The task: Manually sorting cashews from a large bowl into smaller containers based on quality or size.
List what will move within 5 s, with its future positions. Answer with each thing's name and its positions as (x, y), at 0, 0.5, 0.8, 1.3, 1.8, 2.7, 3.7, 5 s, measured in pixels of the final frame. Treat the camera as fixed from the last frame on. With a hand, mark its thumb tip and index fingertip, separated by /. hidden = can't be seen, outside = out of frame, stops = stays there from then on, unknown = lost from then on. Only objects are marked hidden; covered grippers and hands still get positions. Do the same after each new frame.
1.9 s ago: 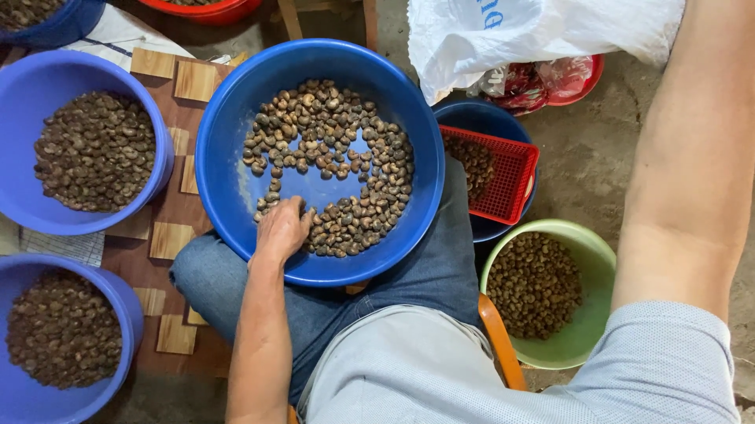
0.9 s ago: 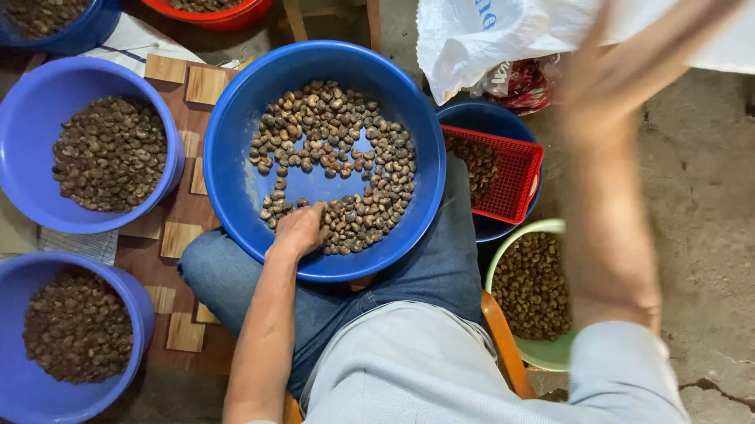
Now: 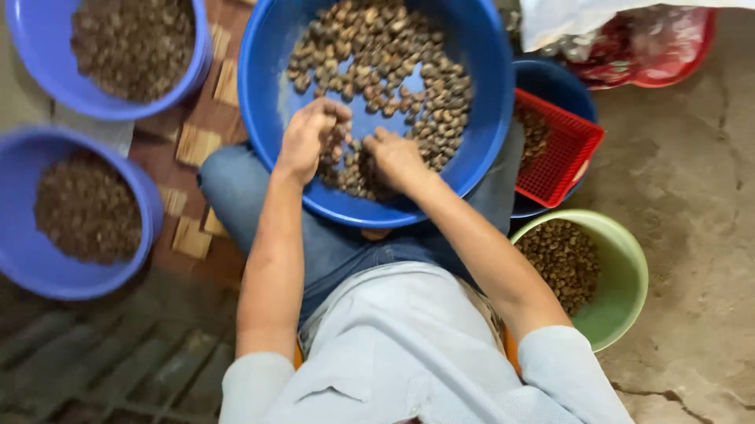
left hand: (332, 117)/(346, 114) (339, 144)/(344, 136) (344, 145)/(347, 138) (336, 109)/(338, 110) (329, 120)/(329, 122) (343, 124)/(342, 123) (310, 130)/(311, 124) (317, 111)/(303, 100)
right hand: (372, 154)/(372, 148) (395, 98)/(386, 104) (375, 128)/(377, 124) (367, 140)/(373, 135) (377, 107)/(378, 112) (372, 116)/(381, 105) (387, 88)/(380, 107) (339, 158)/(337, 139)

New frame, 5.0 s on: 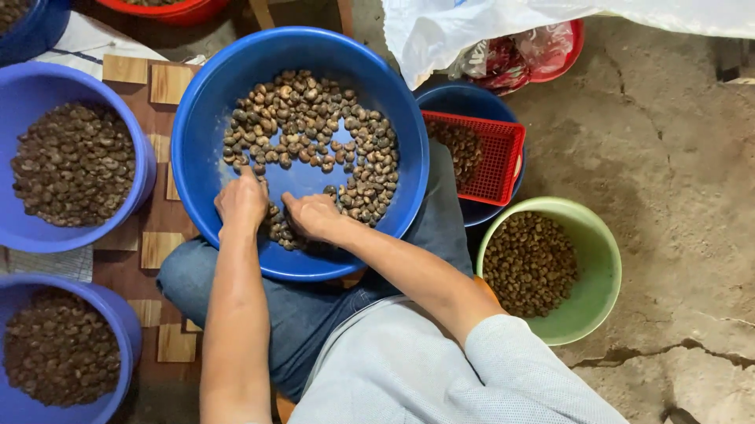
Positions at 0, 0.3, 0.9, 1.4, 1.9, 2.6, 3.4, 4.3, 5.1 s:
handful of cashews: hidden hidden hidden hidden hidden (240, 184) (295, 198) (487, 175) (465, 137)
left hand: (261, 182)/(247, 176) (261, 185)/(248, 179) (261, 185)/(250, 180) (262, 185)/(250, 178) (264, 187)/(251, 181) (234, 161)/(242, 160) (279, 175)/(286, 175) (264, 217)/(265, 213) (262, 212)/(264, 200)
right hand: (294, 216)/(289, 200) (292, 210)/(289, 200) (294, 210)/(289, 196) (294, 208)/(290, 196) (294, 208)/(292, 197) (286, 204)/(294, 198) (288, 168)/(285, 179) (493, 159)/(486, 160) (453, 130)/(455, 115)

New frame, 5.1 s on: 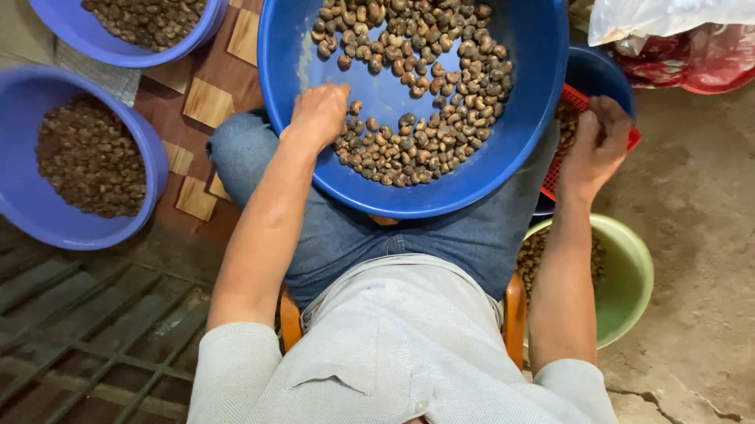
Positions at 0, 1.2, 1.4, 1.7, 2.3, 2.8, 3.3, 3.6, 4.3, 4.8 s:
left hand: (333, 116)/(339, 104) (355, 123)/(352, 112) (357, 122)/(353, 113) (358, 122)/(352, 113) (361, 118)/(354, 110) (361, 111)/(355, 103) (345, 81)/(358, 78) (362, 91)/(360, 92) (355, 125)/(341, 120) (352, 80)/(365, 82)
right hand: (589, 119)/(602, 102) (469, 81)/(469, 72) (457, 80)/(463, 73) (446, 84)/(444, 85) (397, 93)/(393, 98) (396, 104)/(397, 103) (374, 120)/(388, 115) (411, 84)/(395, 80) (388, 97)/(384, 101) (371, 128)/(371, 113)

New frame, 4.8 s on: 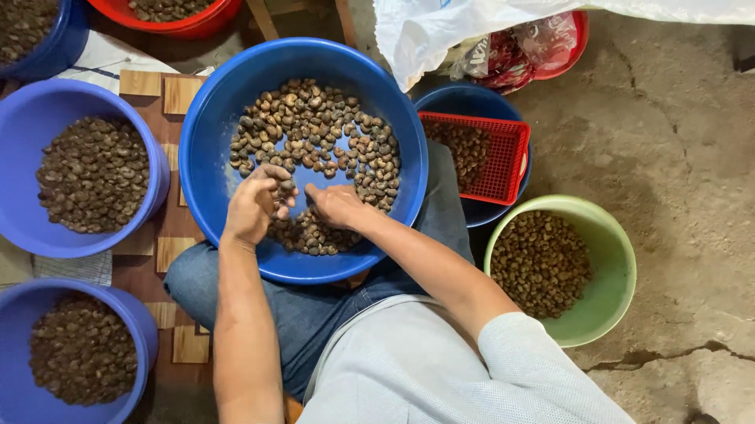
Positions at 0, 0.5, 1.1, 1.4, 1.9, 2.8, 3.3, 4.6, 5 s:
handful of cashews: (281, 193) (277, 199) hidden hidden hidden hidden (260, 191) hidden (246, 193)
left hand: (273, 178)/(285, 175) (278, 169)/(281, 189) (294, 192)/(296, 198) (301, 210)/(295, 209) (308, 218)/(298, 219) (302, 218)/(294, 214) (256, 173)/(267, 181) (276, 179)/(278, 189) (237, 167)/(247, 173)
right hand: (317, 205)/(312, 194) (322, 210)/(304, 193) (322, 180)/(334, 179) (329, 174)/(332, 173) (325, 190)/(323, 182) (324, 182)/(327, 188) (334, 207)/(332, 199) (319, 210)/(317, 200) (302, 193)/(303, 193)

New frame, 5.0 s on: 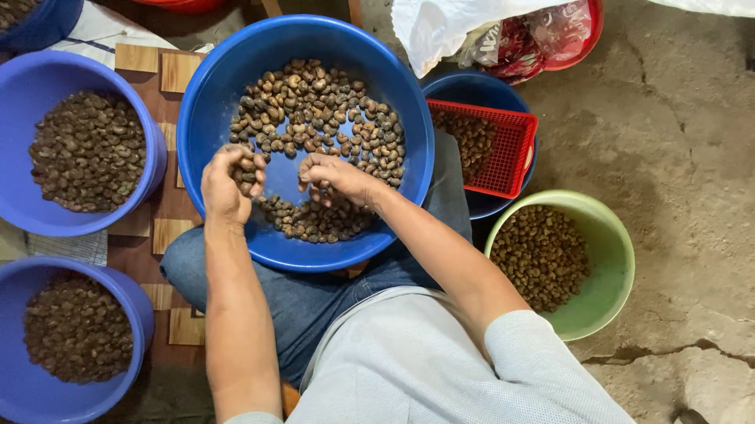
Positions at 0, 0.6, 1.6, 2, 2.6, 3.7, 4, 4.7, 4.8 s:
handful of cashews: (244, 173) hidden hidden hidden hidden (282, 177) (277, 174) (304, 186) (311, 184)
left hand: (236, 146)/(246, 153) (265, 192)/(267, 196) (271, 198)/(273, 202) (291, 173)/(285, 174) (299, 185)/(290, 183) (286, 156)/(287, 160) (275, 152)/(277, 156) (303, 172)/(304, 164) (288, 163)/(288, 157)
right hand: (303, 175)/(303, 176) (314, 150)/(319, 164) (332, 184)/(327, 171) (310, 157)/(319, 163) (341, 119)/(341, 134) (319, 178)/(330, 172) (301, 167)/(305, 168) (301, 144)/(307, 168) (307, 144)/(303, 164)

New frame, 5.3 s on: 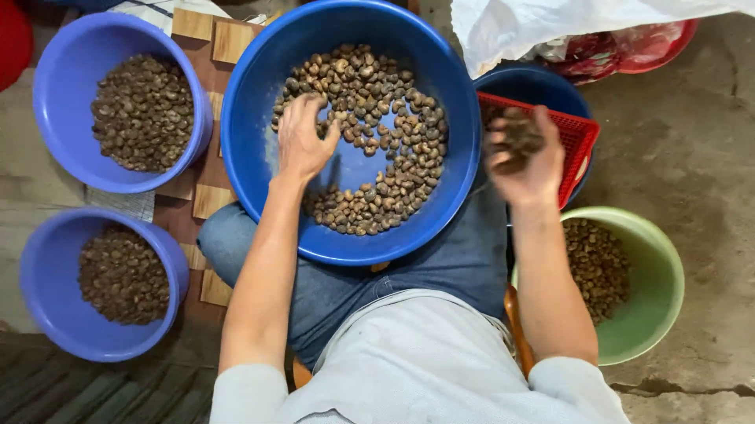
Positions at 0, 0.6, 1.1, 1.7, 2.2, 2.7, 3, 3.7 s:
left hand: (335, 123)/(325, 104) (368, 151)/(360, 127) (299, 167)/(297, 163) (324, 162)/(332, 150) (317, 149)/(320, 147) (333, 164)/(332, 152) (334, 164)/(332, 156) (339, 171)/(329, 175)
right hand: (540, 103)/(509, 111) (538, 136)/(525, 140) (526, 118)/(527, 115) (354, 153)/(345, 139) (363, 119)/(364, 118) (357, 155)/(362, 146) (350, 131)/(352, 137) (352, 157)/(359, 149)

